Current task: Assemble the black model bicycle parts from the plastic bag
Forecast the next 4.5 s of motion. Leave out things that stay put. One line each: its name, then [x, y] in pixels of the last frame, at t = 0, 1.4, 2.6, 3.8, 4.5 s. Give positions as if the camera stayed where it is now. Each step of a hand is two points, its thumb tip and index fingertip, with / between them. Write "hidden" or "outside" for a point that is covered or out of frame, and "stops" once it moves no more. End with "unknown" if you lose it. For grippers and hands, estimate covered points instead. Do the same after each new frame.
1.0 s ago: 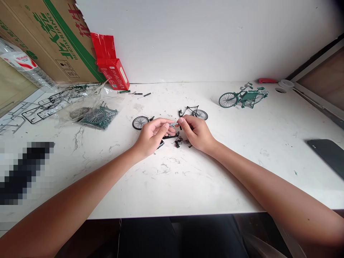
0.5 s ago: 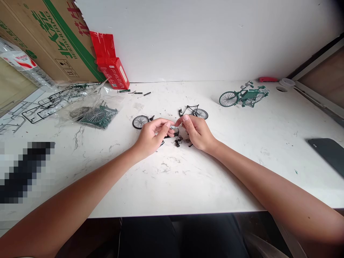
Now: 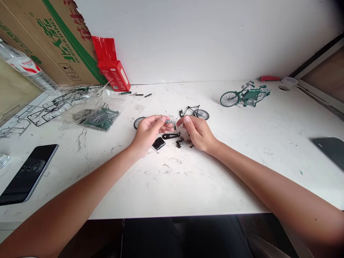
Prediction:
small silver model handlebar assembly: [170, 123] [161, 116] [151, 110] [164, 118] [171, 125]
left hand: [169, 116]/[169, 120] [166, 115]/[164, 116] [159, 107]/[156, 110] [170, 119]/[169, 120] [174, 126]/[176, 127]
right hand: [185, 117]/[176, 127] [185, 116]/[181, 117] [178, 118]/[178, 119] [186, 107]/[192, 113] [178, 114]/[179, 123]

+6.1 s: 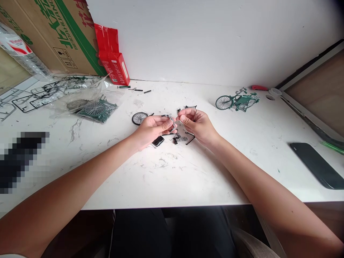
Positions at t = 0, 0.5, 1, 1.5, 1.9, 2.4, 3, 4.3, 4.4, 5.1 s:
right hand: [179, 115]/[179, 116] [178, 115]/[178, 121] [176, 120]/[176, 122] [174, 121]/[174, 122] [173, 121]/[175, 123] [174, 120]/[175, 122] [174, 124]/[176, 122] stops

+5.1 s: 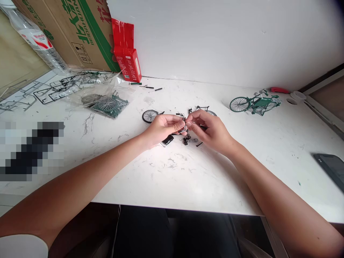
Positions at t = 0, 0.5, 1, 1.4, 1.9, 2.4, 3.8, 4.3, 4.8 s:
small silver model handlebar assembly: [184, 123] [185, 122] [184, 122] [184, 123] [184, 122] [184, 123] [184, 122] [176, 114] [172, 109]
small black-handled screwdriver: hidden hidden hidden hidden hidden hidden [201, 135] [196, 114] [189, 115]
left hand: [187, 123]/[187, 124] [189, 125]/[186, 124] [187, 123]/[187, 124] [187, 123]/[187, 126] [189, 125]/[186, 124] [190, 126]/[186, 126] [188, 123]/[187, 123] [185, 116]/[182, 116] [178, 111]/[174, 111]
right hand: [188, 125]/[188, 124] [188, 123]/[189, 121] [187, 124]/[186, 123] [188, 125]/[187, 123] [186, 124]/[187, 124] [188, 125]/[188, 123] [196, 116]/[193, 112] [202, 113]/[197, 111] [191, 112]/[190, 107]

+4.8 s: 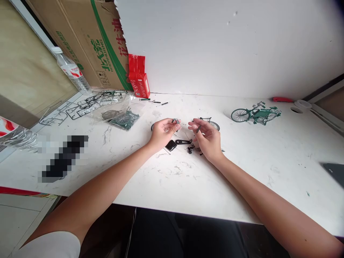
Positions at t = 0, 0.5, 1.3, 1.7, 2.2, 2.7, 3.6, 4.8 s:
small silver model handlebar assembly: [176, 123] [175, 122] [177, 124] [179, 127] [180, 129] stops
small black-handled screwdriver: [191, 128] [204, 126] [196, 126] [193, 127] [193, 128] stops
left hand: [182, 124]/[178, 124] [182, 125]/[176, 124] [183, 127]/[181, 124] [184, 129]/[183, 127] stops
right hand: [193, 126]/[193, 120] [203, 124]/[202, 125] [199, 125]/[199, 125] [196, 128]/[196, 126] [196, 127]/[197, 127] [196, 128]/[195, 127] [195, 127]/[194, 131] [197, 127]/[196, 135]

